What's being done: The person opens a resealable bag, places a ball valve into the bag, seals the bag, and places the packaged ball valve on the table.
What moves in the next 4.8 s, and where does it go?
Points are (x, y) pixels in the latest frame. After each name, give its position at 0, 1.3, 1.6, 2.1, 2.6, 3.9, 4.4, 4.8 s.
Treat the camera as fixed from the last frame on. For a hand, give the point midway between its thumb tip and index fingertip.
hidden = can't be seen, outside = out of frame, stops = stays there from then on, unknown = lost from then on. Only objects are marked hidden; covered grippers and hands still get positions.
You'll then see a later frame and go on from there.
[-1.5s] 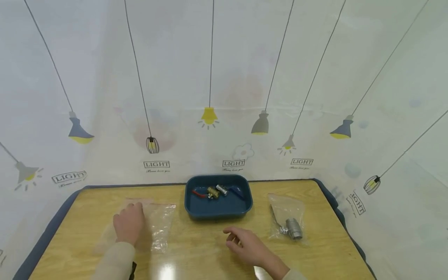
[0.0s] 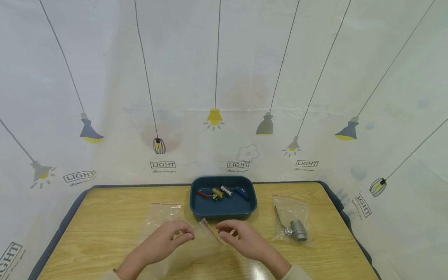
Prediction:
clear resealable bag with red zip strip: (193, 246) (207, 252) stops
left hand: (196, 232) (211, 226) (209, 217) (219, 222) stops

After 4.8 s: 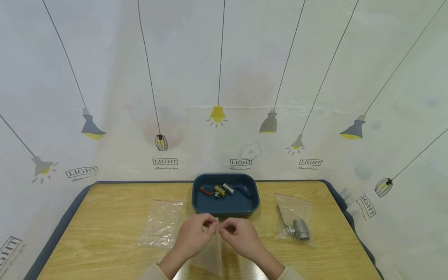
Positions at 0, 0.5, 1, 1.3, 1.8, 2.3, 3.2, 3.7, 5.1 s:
clear resealable bag with red zip strip: (208, 250) (207, 247) (209, 253) (208, 255) (208, 257) (209, 258) (211, 260) (213, 260) (210, 249)
left hand: (219, 218) (220, 222) (220, 226) (219, 227) (217, 234) (217, 237) (217, 234) (217, 234) (215, 222)
right hand: (220, 225) (218, 225) (218, 228) (218, 228) (219, 234) (218, 236) (219, 235) (221, 237) (221, 232)

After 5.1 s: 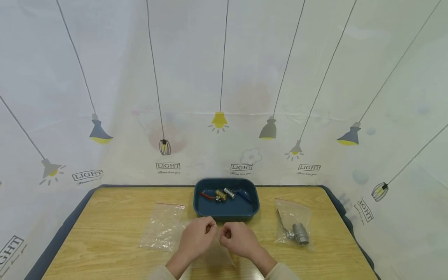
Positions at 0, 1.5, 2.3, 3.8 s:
clear resealable bag with red zip strip: (211, 250) (206, 241) (204, 237) (206, 243)
left hand: (216, 224) (212, 213) (212, 229) (208, 231)
right hand: (222, 234) (228, 243) (225, 241) (229, 229)

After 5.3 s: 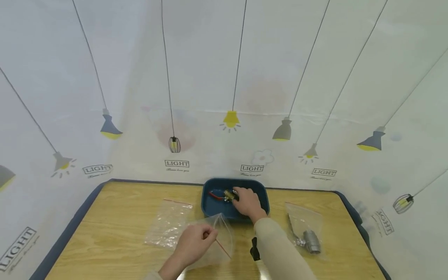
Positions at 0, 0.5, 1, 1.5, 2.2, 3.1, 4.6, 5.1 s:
brass ball valve with red handle: (226, 196) (226, 196) (226, 201) (224, 208) (231, 202) (239, 198) (229, 232) (225, 240)
right hand: (233, 192) (229, 193) (226, 197) (227, 207) (232, 201) (239, 196) (228, 227) (225, 235)

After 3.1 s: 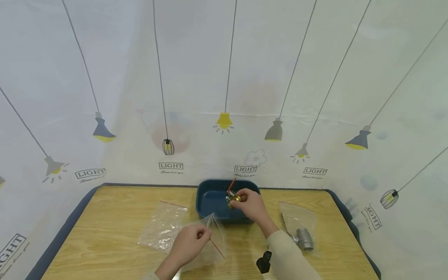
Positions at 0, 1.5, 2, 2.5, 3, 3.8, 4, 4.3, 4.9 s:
brass ball valve with red handle: (233, 198) (223, 231) (219, 239) (219, 238) (218, 238) (217, 242) (216, 245) (216, 246) (208, 244)
right hand: (233, 197) (222, 227) (219, 234) (217, 234) (217, 234) (217, 239) (215, 240) (216, 242) (223, 227)

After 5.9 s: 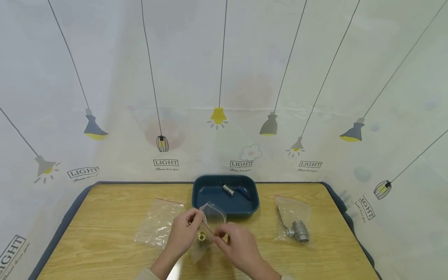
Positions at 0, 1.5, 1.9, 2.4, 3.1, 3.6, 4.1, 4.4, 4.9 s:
clear resealable bag with red zip strip: (206, 233) (206, 233) (214, 236) (220, 236) stops
brass ball valve with red handle: (203, 236) (205, 241) (212, 246) (222, 245) (224, 241) stops
right hand: (214, 234) (227, 223) (237, 210) (240, 207) (240, 208) (234, 207) (211, 215) (210, 217) (208, 218)

